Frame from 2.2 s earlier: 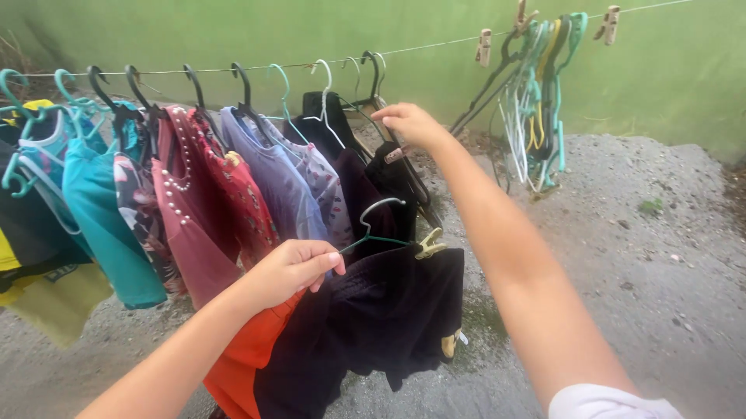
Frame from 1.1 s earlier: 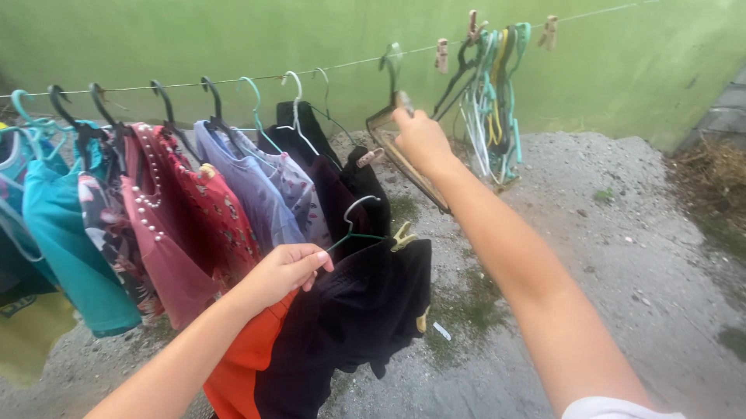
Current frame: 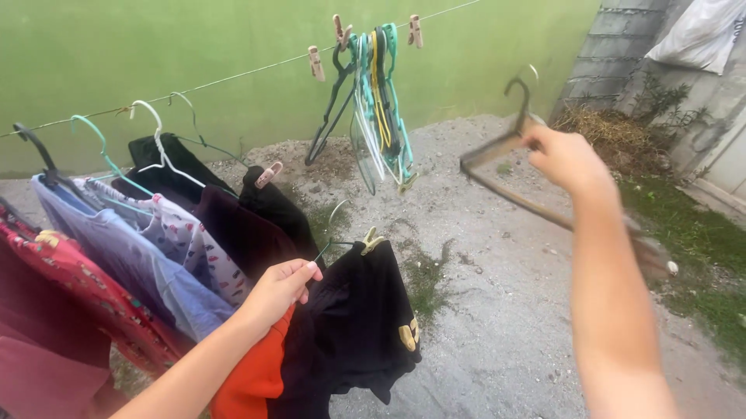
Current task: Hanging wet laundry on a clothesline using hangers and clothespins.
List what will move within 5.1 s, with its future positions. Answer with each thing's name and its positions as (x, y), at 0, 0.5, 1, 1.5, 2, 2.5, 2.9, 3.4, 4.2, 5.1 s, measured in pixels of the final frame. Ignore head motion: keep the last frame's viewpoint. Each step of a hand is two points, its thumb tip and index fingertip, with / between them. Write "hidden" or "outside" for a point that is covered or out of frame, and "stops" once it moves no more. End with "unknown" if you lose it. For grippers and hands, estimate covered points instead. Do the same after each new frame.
black and orange garment on wire hanger: (326, 332) (329, 298) (336, 302) (354, 308) (365, 329) (374, 278) (366, 220) (344, 230) (334, 237) (321, 232)
wooden hanger: (536, 175) (422, 81) (421, 125) (416, 109) stops
black plastic hanger: (525, 169) (414, 83) (412, 123) hidden hidden hidden hidden hidden hidden hidden
black garment on wire hanger with pink clothespin: (256, 204) (256, 204) (256, 204) (256, 204) (256, 204) (256, 204) (256, 204) (256, 204) (286, 219) (281, 222)
bunch of colorful empty hangers: (379, 105) (379, 105) (379, 105) (379, 105) (386, 102) (386, 106) (394, 100) (394, 106) stops
left hand: (313, 266)/(319, 283) (324, 243)/(331, 257) (331, 246)/(339, 259) (341, 239)/(352, 250) (349, 233)/(360, 239) (328, 174)/(342, 175) (295, 110)/(310, 108) (307, 142)/(310, 140) (265, 171)/(255, 164) (248, 164)/(243, 160)
right hand: (534, 160)/(523, 150) (426, 77)/(420, 64) (404, 95)/(401, 86) (304, 124)/(298, 124) (337, 155)/(323, 149) (349, 159)/(347, 158) (348, 153)/(346, 153) (341, 150)/(336, 154) (308, 156)/(304, 153) (299, 164)/(302, 143)

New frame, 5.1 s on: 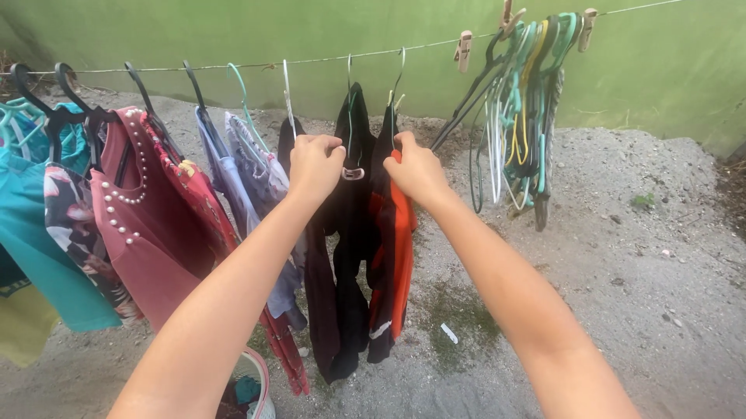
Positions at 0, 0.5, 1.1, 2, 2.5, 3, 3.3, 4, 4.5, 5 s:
black and orange garment on wire hanger: (392, 233) (390, 234) (390, 236) (453, 276) stops
black garment on wire hanger with pink clothespin: (352, 221) (344, 225) (344, 225) (322, 261) (322, 261) hidden hidden hidden hidden hidden
left hand: (340, 147)/(336, 141) (348, 166)/(336, 144) (352, 169)/(337, 146) (286, 202)/(293, 196) (115, 349)/(132, 335) outside outside outside outside outside
right hand: (390, 160)/(401, 138) (391, 155)/(392, 129) (383, 155)/(387, 126) (309, 201)/(311, 193) (190, 352)/(196, 341) outside outside outside outside outside

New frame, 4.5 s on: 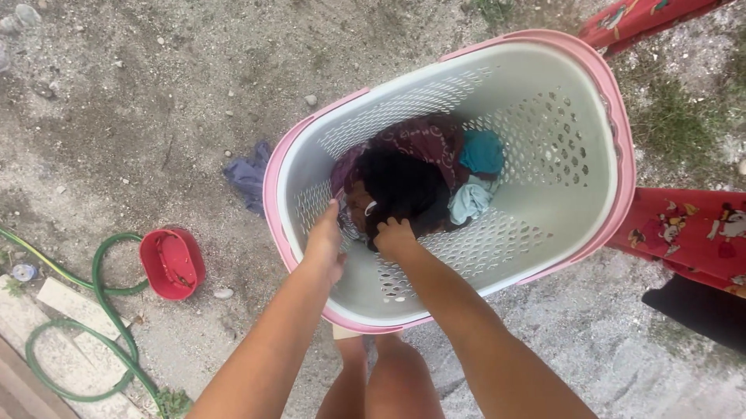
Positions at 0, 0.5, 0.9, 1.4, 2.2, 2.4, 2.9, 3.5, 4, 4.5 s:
left hand: (333, 202)/(330, 208) (338, 205)/(333, 213) (334, 223)/(328, 225) (282, 201)/(300, 235) unknown
right hand: (388, 250)/(381, 248) (384, 231)/(380, 221) (409, 213)/(413, 214) unknown

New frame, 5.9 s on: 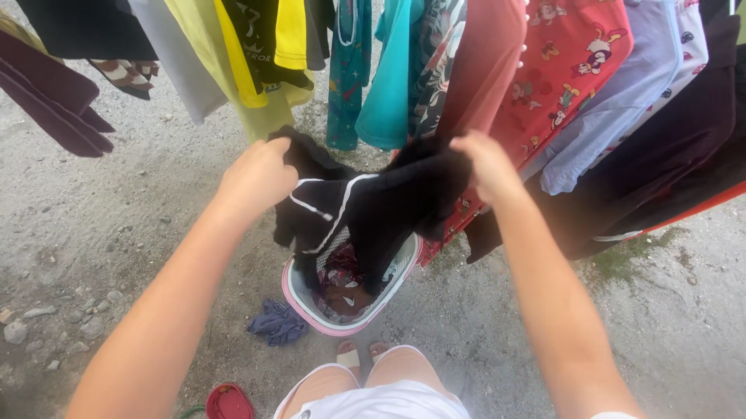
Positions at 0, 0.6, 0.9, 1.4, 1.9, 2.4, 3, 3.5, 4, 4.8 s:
black pants with white drawstring: (367, 209) (369, 214) (374, 217) (415, 217) (631, 265) outside outside outside outside outside
left hand: (282, 169)/(285, 154) (286, 159)/(297, 125) (268, 158)/(284, 132) (341, 134)/(360, 111) (526, 154)/(574, 122) outside outside outside outside outside
right hand: (459, 140)/(463, 134) (459, 158)/(462, 150) (494, 179)/(489, 160) (547, 213)/(524, 212) outside outside outside outside outside outside

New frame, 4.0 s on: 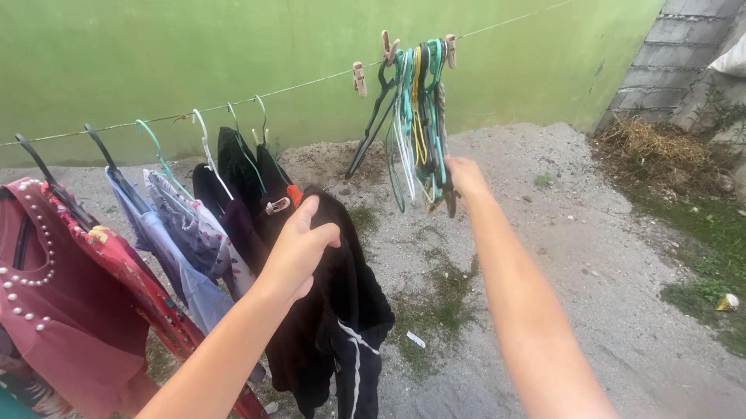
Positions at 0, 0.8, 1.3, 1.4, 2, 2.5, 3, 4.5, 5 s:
wooden hanger: (446, 151) (470, 161) (459, 227) (448, 236) (423, 258) (498, 236) (399, 258) (419, 250) (417, 257)
black pants with white drawstring: (347, 308) (357, 310) (369, 319) (372, 318) (367, 315) (351, 320) (361, 316) (431, 326) (430, 329)
left hand: (336, 239)/(318, 199) (358, 237)/(335, 203) (379, 233)/(364, 213) (372, 228)/(378, 219) (357, 223)/(364, 225) (354, 245)/(339, 211) (332, 236)/(323, 210) (347, 244)/(344, 232) (365, 248)/(364, 246)
right hand: (446, 158)/(439, 168) (456, 182)/(458, 175) (425, 209)/(418, 217) (413, 212)/(397, 221) (457, 241)/(447, 241) (515, 249)/(488, 256) (444, 252)/(431, 255) (418, 245)/(448, 231) (425, 255)/(454, 244)

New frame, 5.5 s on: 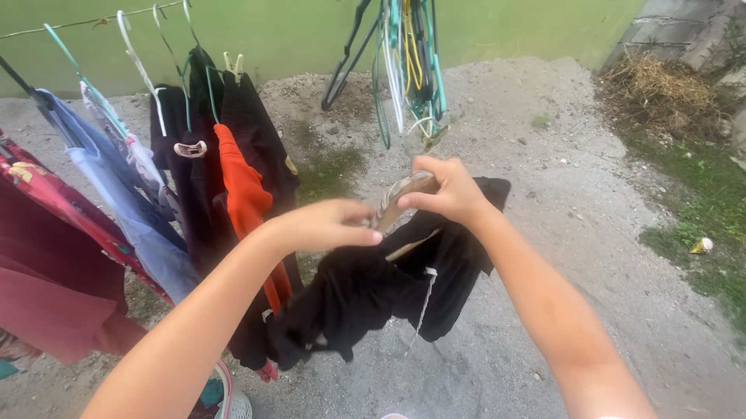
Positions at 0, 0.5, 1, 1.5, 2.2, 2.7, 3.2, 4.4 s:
black and orange garment on wire hanger: (251, 192) (251, 192) (251, 192) (251, 192) (274, 203) (298, 201) (303, 202) (291, 209)
wooden hanger: (402, 204) (320, 181) (298, 120) (288, 49) (325, 70) (330, 73) (316, 77) (303, 65)
black pants with white drawstring: (385, 279) (327, 299) (335, 249) (332, 195) (332, 195) (343, 193) (342, 193) (324, 209)
black garment on wire hanger with pink clothespin: (200, 169) (200, 169) (200, 169) (200, 169) (200, 169) (200, 169) (241, 205) (252, 212)
left hand: (378, 238)/(378, 227) (325, 199)/(328, 220) (325, 156)/(328, 144) (284, 174)/(250, 114) (243, 115)/(241, 121) (275, 114)/(271, 107) (239, 93)/(222, 71) (230, 102)/(223, 76)
right hand: (402, 201)/(413, 179) (319, 165)/(318, 157) (302, 138)/(293, 145) (283, 45)/(280, 60) (315, 74)/(314, 88) (318, 80)/(327, 77) (318, 93)/(328, 60) (292, 77)/(294, 33)

